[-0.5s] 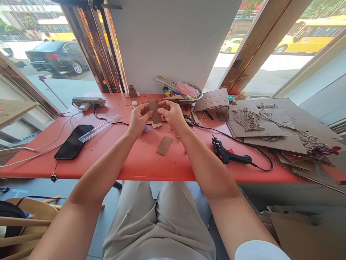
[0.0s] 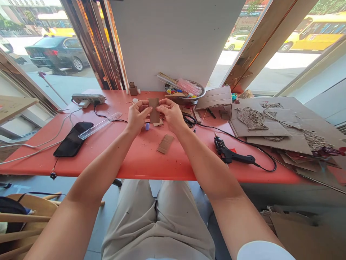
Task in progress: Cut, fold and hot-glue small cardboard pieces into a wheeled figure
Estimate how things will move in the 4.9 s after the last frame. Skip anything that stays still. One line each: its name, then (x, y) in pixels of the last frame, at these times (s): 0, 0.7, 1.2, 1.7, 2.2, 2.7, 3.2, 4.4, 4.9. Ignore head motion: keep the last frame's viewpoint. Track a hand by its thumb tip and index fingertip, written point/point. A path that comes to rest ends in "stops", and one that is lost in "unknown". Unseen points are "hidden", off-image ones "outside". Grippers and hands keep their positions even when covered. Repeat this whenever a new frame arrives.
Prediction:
left hand: (152, 108)/(149, 105) (153, 107)/(150, 105) (153, 107)/(149, 106) (152, 107)/(147, 106) (152, 107)/(148, 106) (151, 98)/(151, 108) (162, 108)/(156, 112) (160, 113)/(157, 120) (163, 108)/(155, 114)
right hand: (153, 108)/(156, 106) (153, 107)/(156, 104) (152, 107)/(155, 106) (152, 107)/(154, 106) (152, 108)/(154, 105) (155, 108)/(151, 108) (155, 108)/(150, 106) (151, 109)/(154, 111) (150, 104)/(162, 111)

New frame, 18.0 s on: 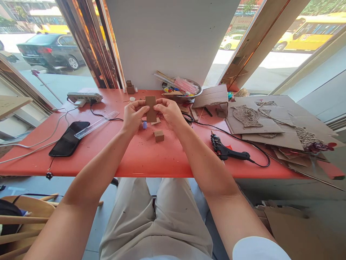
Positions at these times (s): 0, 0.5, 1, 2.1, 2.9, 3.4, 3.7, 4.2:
left hand: (150, 107)/(147, 104) (149, 107)/(147, 104) (149, 107)/(143, 106) (156, 103)/(153, 105) (158, 105)/(153, 105) (158, 104)/(151, 108) (164, 108)/(153, 116) (159, 99)/(150, 114)
right hand: (149, 107)/(152, 105) (149, 105)/(151, 105) (149, 105)/(151, 105) (149, 99)/(151, 105) (149, 103)/(151, 105) (149, 102)/(153, 107) (144, 102)/(157, 114) (145, 99)/(151, 109)

